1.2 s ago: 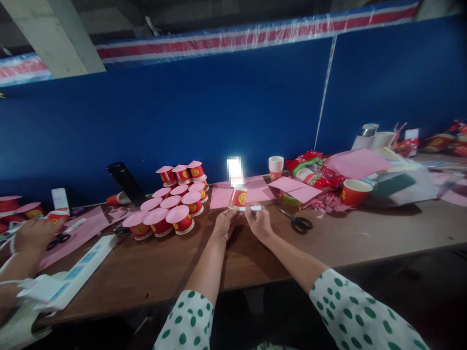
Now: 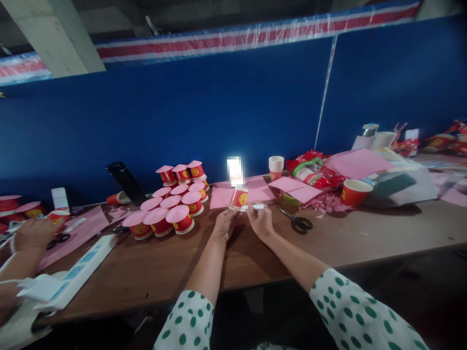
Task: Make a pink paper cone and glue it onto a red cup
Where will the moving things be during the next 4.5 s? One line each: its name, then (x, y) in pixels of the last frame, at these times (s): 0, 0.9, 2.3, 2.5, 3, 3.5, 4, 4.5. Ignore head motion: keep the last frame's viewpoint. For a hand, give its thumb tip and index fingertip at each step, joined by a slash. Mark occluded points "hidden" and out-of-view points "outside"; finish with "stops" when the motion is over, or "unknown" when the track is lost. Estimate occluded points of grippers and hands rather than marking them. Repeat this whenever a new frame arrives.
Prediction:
red paper cup with gold emblem: (239, 199) (239, 200) (238, 198) (239, 197) (244, 199) stops
right hand: (250, 204)/(248, 207) (250, 205)/(248, 209) (255, 201)/(251, 199) (251, 201)/(254, 191) (249, 201)/(254, 191) (251, 202)/(261, 191) stops

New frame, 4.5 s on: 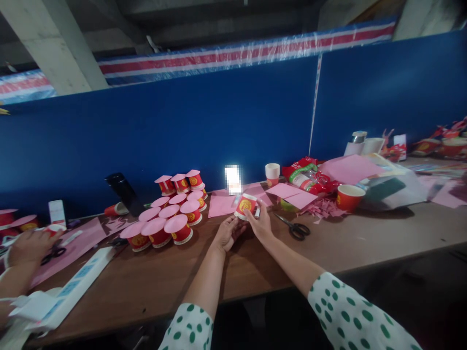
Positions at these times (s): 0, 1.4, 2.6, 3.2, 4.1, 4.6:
red paper cup with gold emblem: (245, 207) (236, 205) stops
right hand: (247, 211)/(255, 200) (246, 214)/(242, 215) (248, 212)/(246, 216) stops

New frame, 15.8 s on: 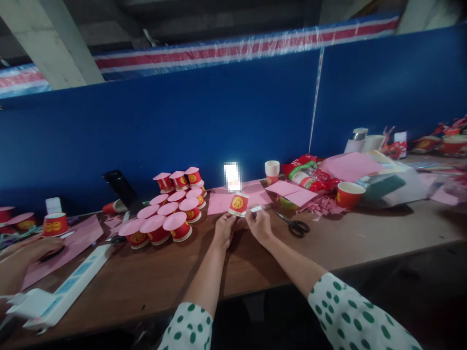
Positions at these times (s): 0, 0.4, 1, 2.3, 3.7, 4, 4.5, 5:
right hand: (249, 209)/(248, 211) (248, 210)/(247, 211) (247, 210)/(246, 211) (249, 208)/(249, 210) (245, 208)/(248, 199) (245, 209)/(250, 200) (244, 210)/(248, 203) (244, 211)/(247, 205)

